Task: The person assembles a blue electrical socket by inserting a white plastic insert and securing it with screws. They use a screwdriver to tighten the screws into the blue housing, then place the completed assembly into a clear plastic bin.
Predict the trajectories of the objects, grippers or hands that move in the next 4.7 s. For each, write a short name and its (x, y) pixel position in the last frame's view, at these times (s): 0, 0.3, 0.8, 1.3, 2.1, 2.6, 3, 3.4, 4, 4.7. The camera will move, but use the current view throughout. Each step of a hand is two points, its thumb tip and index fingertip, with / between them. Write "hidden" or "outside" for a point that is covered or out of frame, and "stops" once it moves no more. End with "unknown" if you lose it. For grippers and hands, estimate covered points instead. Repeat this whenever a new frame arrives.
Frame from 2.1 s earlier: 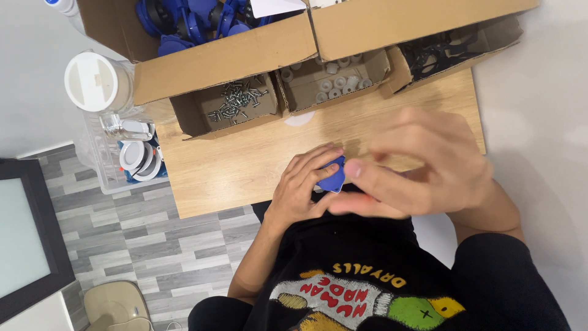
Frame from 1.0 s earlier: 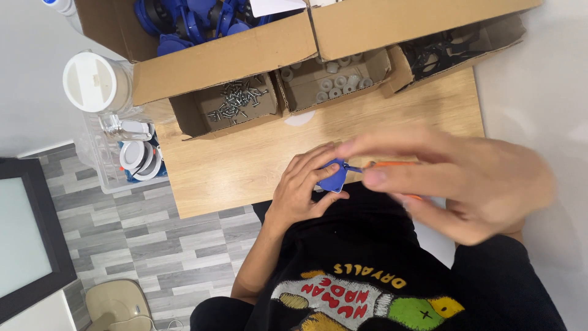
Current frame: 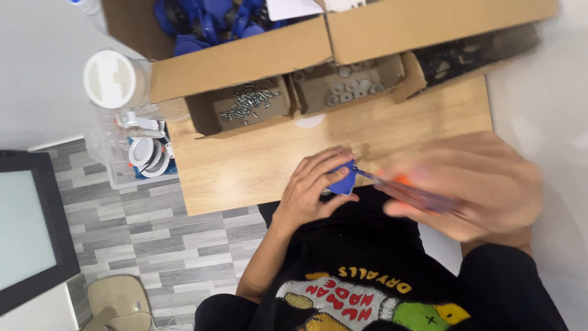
blue electrical socket: (342, 177) (342, 176) (336, 166) (336, 166) (333, 174) stops
orange-handled screwdriver: (404, 191) (448, 127) (309, 95) (302, 90) (421, 164) (418, 176) (424, 172) (425, 166) (423, 161) (463, 181)
small metal screw: hidden hidden hidden hidden (285, 144) (291, 166) (289, 171) (293, 173) (302, 180) (353, 209)
left hand: (361, 199)/(349, 171) (360, 198)/(346, 168) (350, 183)/(343, 156) (350, 184)/(341, 154) (281, 164)/(262, 149) (297, 164)/(289, 158) (288, 170)/(285, 165) (293, 177)/(288, 177) (303, 184)/(296, 179) (331, 191)/(343, 168)
right hand: (381, 208)/(390, 174) (519, 133)/(487, 95) (317, 107)/(333, 90) (302, 98)/(314, 82) (471, 180)/(513, 167) (464, 188)/(506, 180) (478, 180)/(513, 168) (480, 172)/(507, 155) (473, 162)/(505, 139) (509, 174)/(564, 140)

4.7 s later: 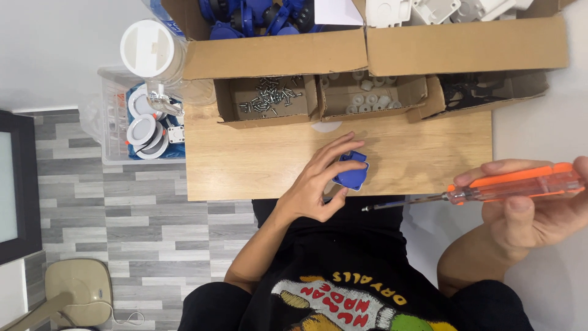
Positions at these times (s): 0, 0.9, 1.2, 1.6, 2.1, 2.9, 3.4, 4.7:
orange-handled screwdriver: (478, 193) (457, 181) (439, 190) (441, 189) (450, 199) (447, 197) (440, 198) (438, 198)
small metal screw: (366, 209) (371, 181) (371, 183) (372, 184) (370, 185) (372, 183) stops
right hand: (521, 192)/(580, 163) (488, 199)/(556, 171) (437, 209)/(499, 177) (401, 208)/(478, 158) (487, 190)/(432, 187) (478, 213)/(445, 167) (415, 208)/(476, 184) (404, 233)/(474, 186)

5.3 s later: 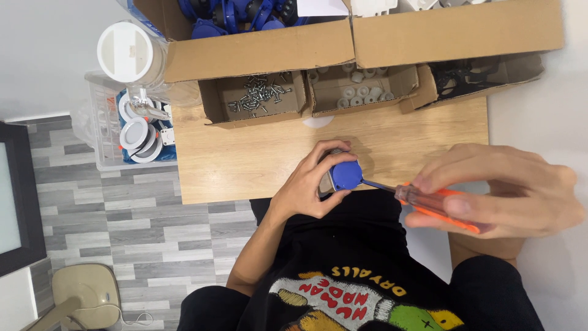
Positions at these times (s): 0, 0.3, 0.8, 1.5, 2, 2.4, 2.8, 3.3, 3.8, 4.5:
blue electrical socket: (344, 175) (343, 175) (345, 175) (344, 175) (343, 174) (338, 176) (338, 173) (342, 173) (346, 171) (330, 143)
orange-handled screwdriver: (423, 200) (426, 196) (426, 202) (425, 196) (425, 203) (419, 189) (421, 206) (476, 221) (392, 123) (318, 90)
left hand: (349, 189)/(355, 158) (349, 189)/(355, 158) (349, 189)/(354, 158) (349, 189)/(355, 158) (346, 189)/(353, 158) (344, 189)/(349, 159) (346, 186)/(345, 157) (352, 187)/(348, 157) (356, 195)/(354, 151) (333, 157)/(322, 128)
right hand: (407, 213)/(446, 200) (384, 209)/(453, 182) (427, 217)/(443, 205) (388, 216)/(454, 183) (461, 212)/(417, 201) (410, 185)/(412, 196) (418, 200)/(480, 191) (485, 199)/(484, 235) (419, 127)/(463, 118) (318, 96)/(332, 84)

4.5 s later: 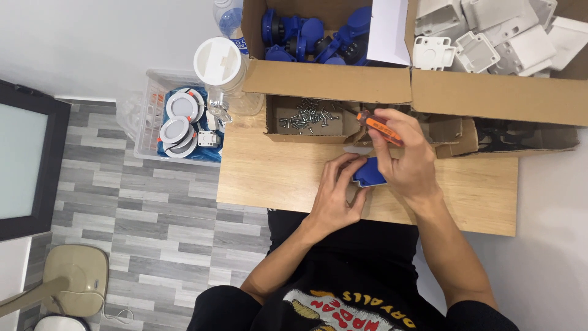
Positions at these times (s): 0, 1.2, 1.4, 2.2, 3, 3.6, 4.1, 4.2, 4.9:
blue electrical socket: (370, 172) (369, 173) (369, 173) (369, 173) (369, 173) (375, 177) (378, 189) stops
orange-handled screwdriver: (375, 124) (444, 212) (445, 213) (455, 209) (472, 207) (519, 189) (492, 178) (486, 179) (475, 183)
small metal screw: hidden (335, 183) (336, 186) (335, 190) (353, 206) (408, 194) (410, 188) stops
left hand: (369, 186)/(366, 157) (339, 184)/(339, 175) (336, 186)/(340, 179) (331, 191)/(328, 189) (357, 211)/(356, 204) (374, 194)/(374, 163) (384, 208)/(382, 173) (385, 210)/(381, 173) (387, 212)/(382, 173)
right hand: (372, 128)/(390, 121) (481, 227)/(513, 226) (480, 226)/(513, 223) (497, 218)/(521, 211) (514, 212)/(552, 195) (558, 194)/outside (516, 184)/(576, 152) (503, 187)/(565, 152) (434, 192)/(514, 152)

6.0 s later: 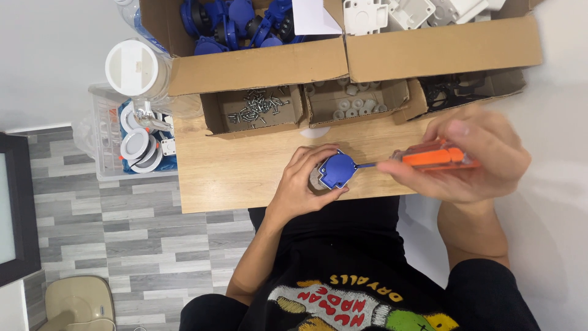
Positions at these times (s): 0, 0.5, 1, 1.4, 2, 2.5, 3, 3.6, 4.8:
orange-handled screwdriver: (416, 159) (411, 163) (412, 171) (418, 185) (411, 167) (415, 168) (409, 158) (408, 166) (407, 169)
right hand: (380, 163)/(448, 126) (401, 185)/(443, 143) (377, 195)/(438, 153) (437, 193)/(443, 183) (369, 175)/(428, 150) (443, 177)/(442, 148) (378, 170)/(426, 131) (438, 171)/(427, 141) (412, 180)/(410, 149)

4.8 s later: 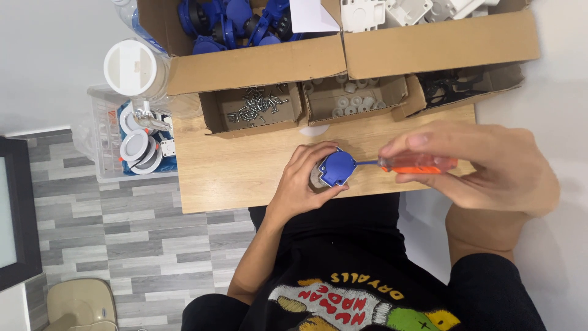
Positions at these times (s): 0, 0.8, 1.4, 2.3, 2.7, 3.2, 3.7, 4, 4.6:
orange-handled screwdriver: (404, 164) (395, 164) (396, 164) (304, 105) (324, 104) (399, 139) (407, 161) (408, 167) (430, 179)
small metal screw: hidden hidden hidden hidden hidden (277, 132) (284, 171) (286, 176) (310, 186)
left hand: (350, 189)/(336, 150) (350, 191)/(335, 153) (349, 190)/(329, 155) (344, 191)/(328, 152) (345, 192)/(328, 152) (308, 181)/(295, 153) (292, 177)/(286, 163) (291, 177)/(289, 170) (312, 186)/(309, 180)
right hand: (410, 175)/(407, 143) (402, 172)/(408, 143) (385, 172)/(413, 141) (310, 108)/(322, 95) (335, 110)/(354, 96) (446, 144)/(470, 132) (459, 162)/(480, 147) (460, 165)/(481, 151) (478, 180)/(517, 157)

